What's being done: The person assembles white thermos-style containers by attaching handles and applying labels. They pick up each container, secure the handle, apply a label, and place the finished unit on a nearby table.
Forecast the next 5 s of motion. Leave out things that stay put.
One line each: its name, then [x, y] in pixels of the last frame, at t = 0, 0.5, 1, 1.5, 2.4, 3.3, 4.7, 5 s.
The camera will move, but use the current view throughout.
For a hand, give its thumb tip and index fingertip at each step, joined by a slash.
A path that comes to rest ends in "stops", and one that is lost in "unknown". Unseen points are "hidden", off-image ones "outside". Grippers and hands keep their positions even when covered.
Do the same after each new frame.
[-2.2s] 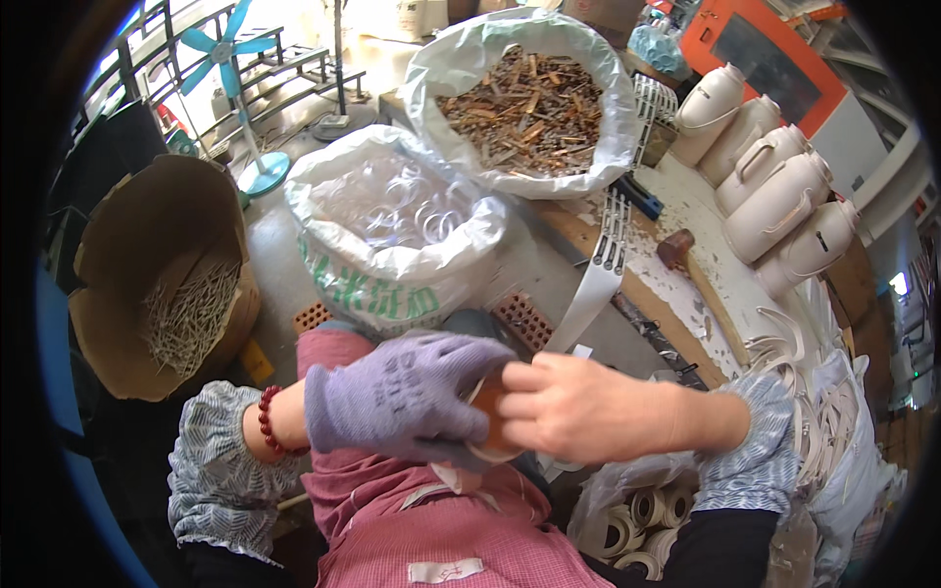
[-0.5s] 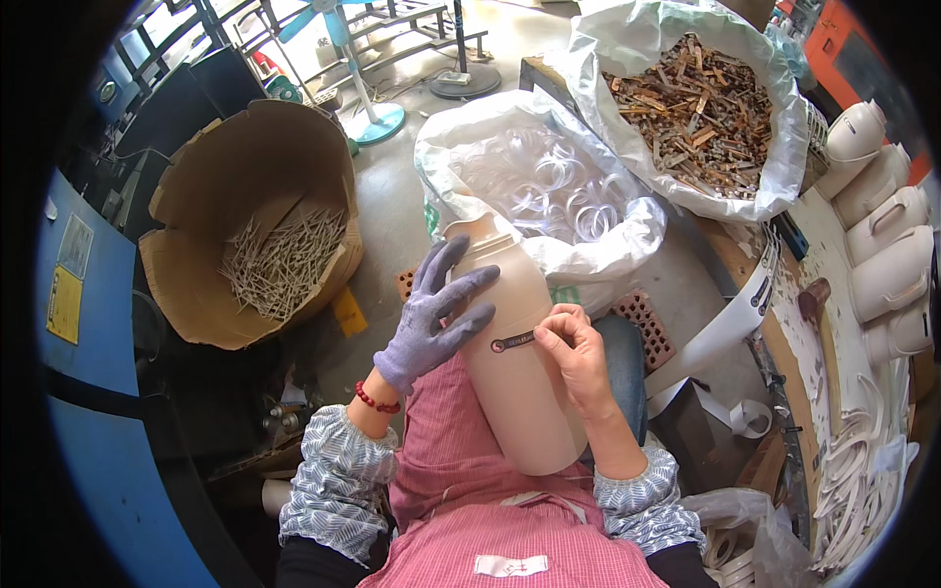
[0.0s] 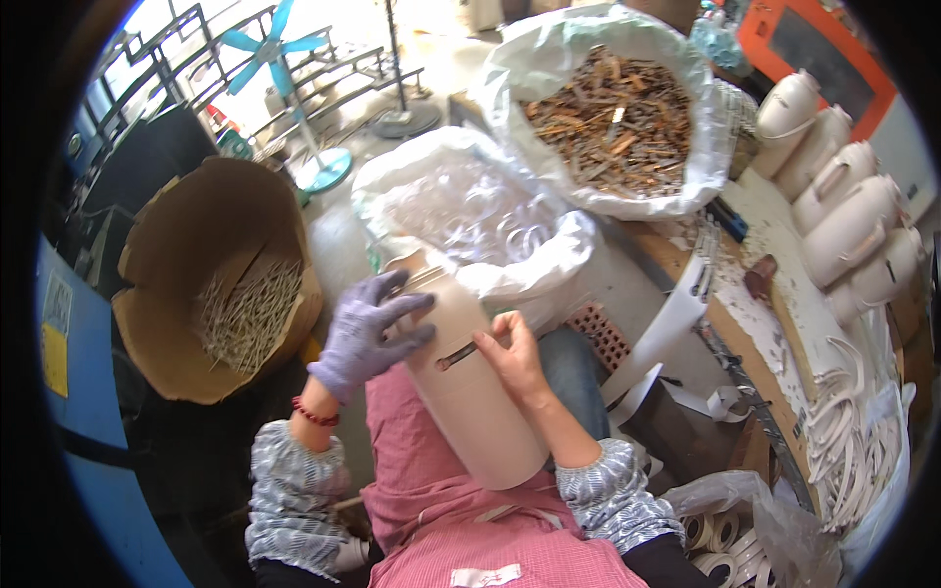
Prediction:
white thermos body: [470, 379] [432, 481] [510, 464] [513, 469] [513, 479] [493, 444] [685, 361] [682, 367]
small copper trim plate: hidden hidden [621, 130] [567, 186] [499, 402] [490, 442] [724, 295] [714, 302]
wooden-handled mallet: [778, 309] [778, 309] [778, 309] [778, 309] [778, 309] [778, 309] [776, 314] [765, 333]
left hand: [431, 336]/[426, 296] [394, 428]/[382, 409] [467, 412]/[459, 385] [498, 419]/[481, 394] [496, 412]/[491, 409] [474, 514]/[475, 465] [615, 261]/[623, 254] [593, 259]/[606, 250]
right hand: [466, 344]/[489, 335] [605, 165]/[597, 158] [622, 155]/[618, 142] [568, 200]/[567, 188] [516, 406]/[522, 402] [508, 456]/[493, 440] [761, 290]/[784, 269] [749, 306]/[757, 290]

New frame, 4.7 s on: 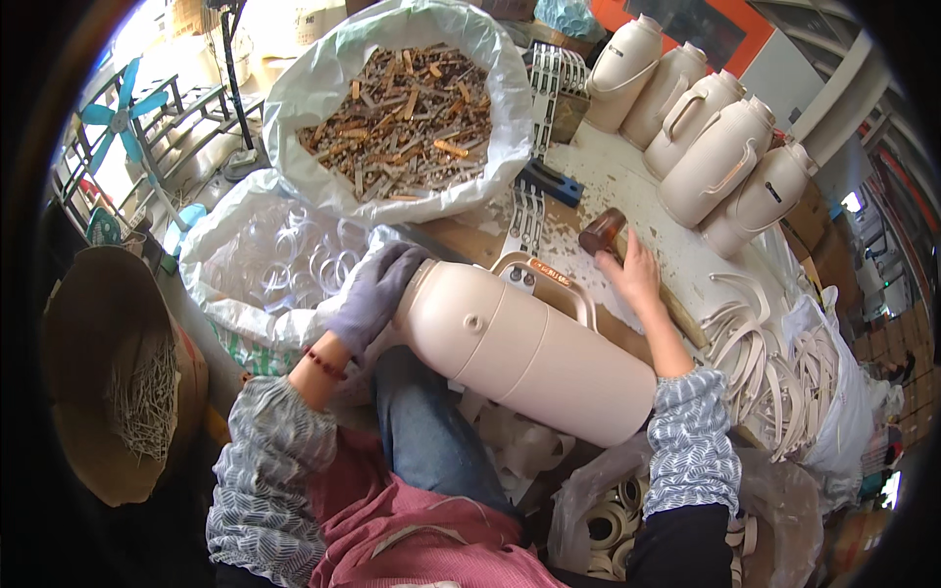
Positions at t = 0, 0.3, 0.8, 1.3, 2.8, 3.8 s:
white thermos body: [522, 353] [534, 350] [516, 354] [443, 370] [299, 418] [337, 490]
small copper trim plate: [550, 272] [552, 278] [523, 264] [424, 265] [229, 348] [365, 406]
wooden-handled mallet: [635, 269] [620, 295] [628, 242] stops
round white base cap with black center: hidden hidden hidden [590, 523] [393, 370] hidden
left hand: [413, 271]/[424, 260] [406, 271]/[419, 256] [391, 276]/[400, 242] [321, 291]/[323, 264] [210, 430]/[222, 417] [213, 461]/[213, 391]
right hand: [608, 251]/[631, 221] [583, 277]/[594, 255] [667, 294]/[666, 295] [594, 518]/[612, 514] [397, 441]/[401, 396] [667, 283]/[676, 269]

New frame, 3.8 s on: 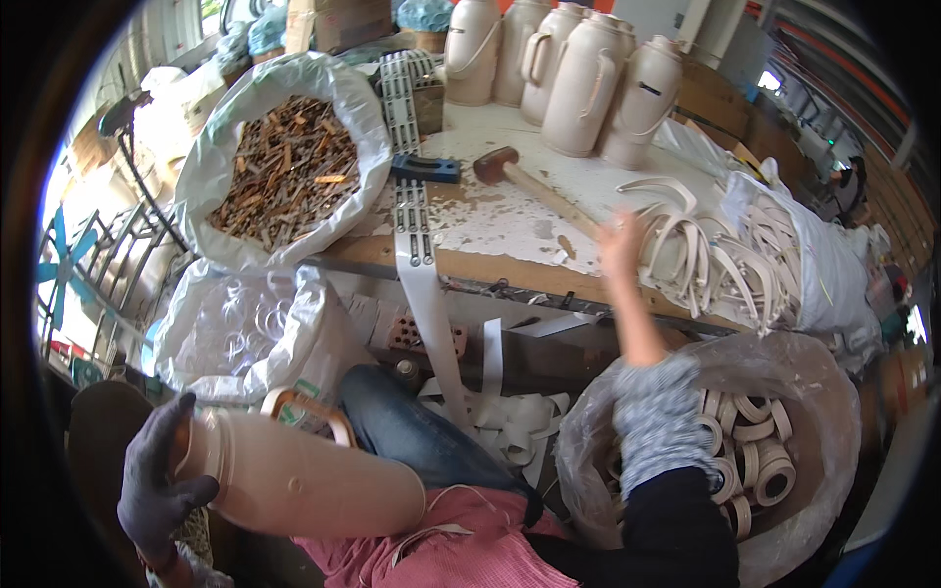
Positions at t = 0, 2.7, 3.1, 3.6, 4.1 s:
white thermos body: [301, 478] [391, 191] [544, 79] [491, 86] [491, 86]
curved white carrying handle: [651, 216] [369, 340] [582, 64] [515, 83] [515, 83]
left hand: [205, 482]/[192, 423] [230, 494]/[228, 481] [252, 528]/[242, 504] outside/[286, 583] outside
right hand: [576, 215]/[582, 200] [475, 153]/[463, 159] [561, 84]/[582, 84] [438, 237]/[430, 223] [480, 201]/[477, 194]

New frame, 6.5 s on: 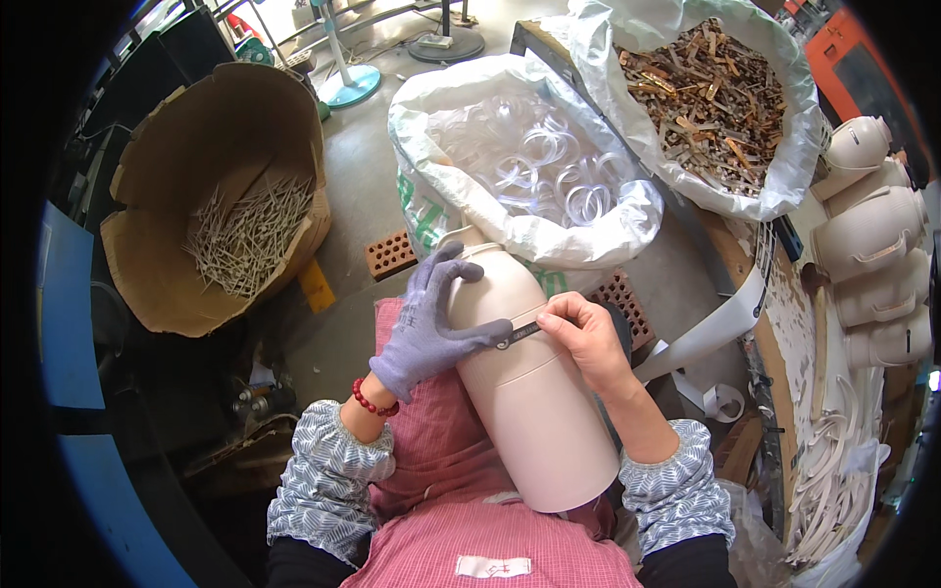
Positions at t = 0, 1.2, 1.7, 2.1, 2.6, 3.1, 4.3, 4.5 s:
white thermos body: [529, 375] hidden hidden hidden hidden [211, 303] [543, 283] [554, 294]
clear plastic ring: hidden hidden [562, 143] [617, 167] [647, 175] [677, 226] hidden hidden
left hand: [502, 325]/[477, 273] [166, 427]/[152, 397] [104, 353]/[84, 351] [86, 262]/[56, 267] [67, 310]/[56, 321] unknown
right hand: [538, 318]/[539, 320] [478, 270]/[467, 256] [568, 147]/[566, 141] [616, 160]/[616, 163] [647, 170]/[648, 171] [691, 212]/[677, 221] [664, 352]/[665, 336] [674, 398]/[675, 385]

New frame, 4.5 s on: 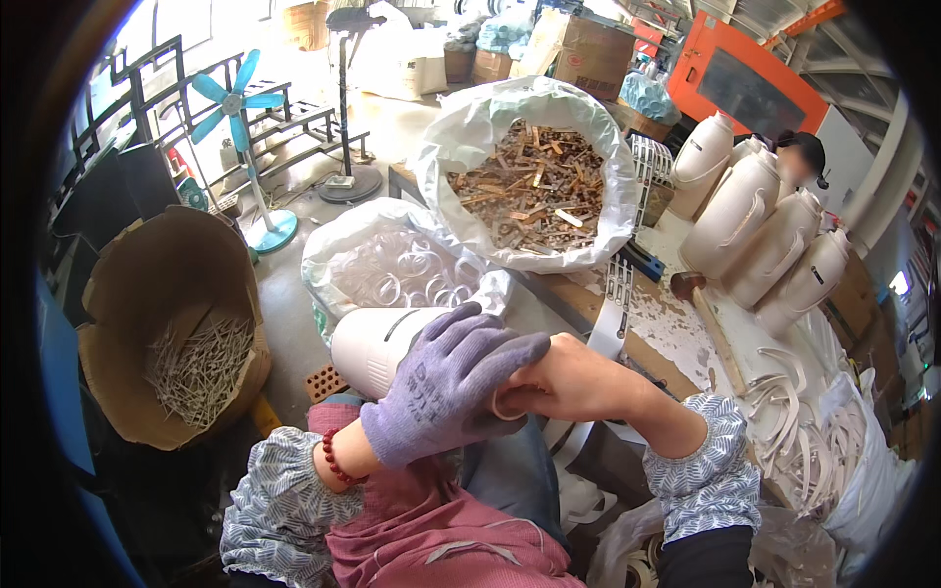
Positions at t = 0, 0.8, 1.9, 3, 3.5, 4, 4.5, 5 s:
white thermos body: [400, 350] [442, 484] [463, 518] [437, 459] [419, 471] [419, 474] [458, 475] [568, 466]
small copper trim plate: hidden [565, 208] [447, 453] [447, 337] [431, 475] [415, 505] [451, 457] [477, 421]
left hand: [518, 416]/[535, 339] [394, 479]/[391, 437] [435, 470]/[440, 451] [400, 423]/[414, 380] [414, 532]/[406, 469] [403, 533]/[390, 490] [422, 505]/[423, 464] [490, 399]/[494, 388]
right hand: [504, 398]/[505, 391] [568, 205]/[569, 203] [467, 457]/[458, 444] [456, 333]/[450, 324] [446, 485]/[437, 473] [431, 516]/[428, 507] [465, 504]/[457, 469] [591, 430]/[588, 428]

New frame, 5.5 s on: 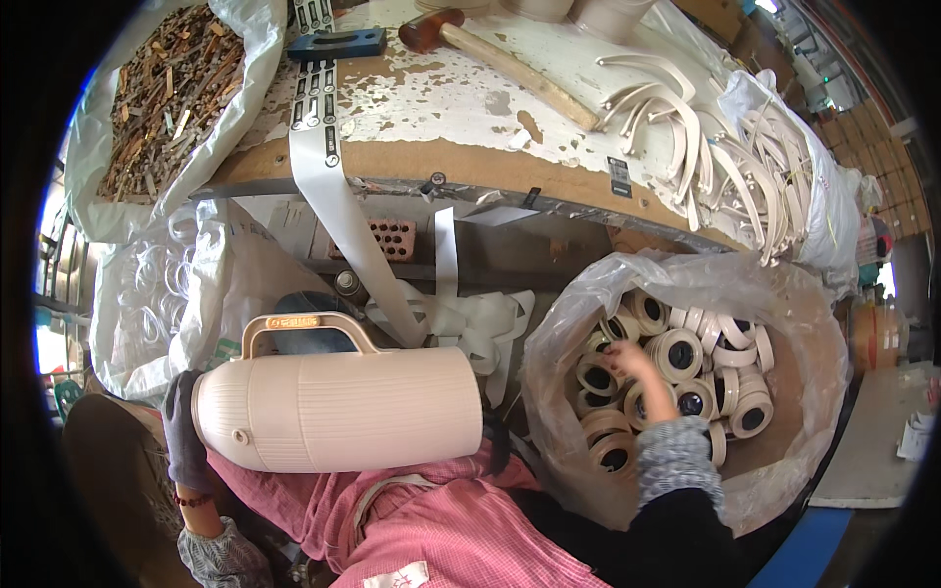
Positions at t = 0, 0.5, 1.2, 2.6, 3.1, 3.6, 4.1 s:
white thermos body: [338, 409] [307, 347] [232, 444] [229, 518] [202, 504] [262, 499] [224, 551]
small copper trim plate: [293, 320] [226, 288] [198, 397] [208, 442] [162, 415] hidden hidden
round white base cap with black center: [600, 373] [621, 345] [206, 380] hidden hidden hidden hidden
curved white carrying handle: hidden hidden hidden hidden [677, 93] [172, 292] [177, 340]
left hand: [202, 400]/[200, 380] [180, 413]/[188, 396] [222, 501]/[225, 491] [150, 544]/[122, 508] [200, 543]/[176, 544] [340, 566]/[334, 566] [220, 552]/[184, 511]
right hand: [601, 357]/[605, 355] [639, 329]/[631, 294] [263, 437]/[225, 383] [332, 293]/[329, 285] [700, 136]/[707, 135] [270, 373]/[247, 364] [274, 399]/[254, 385]

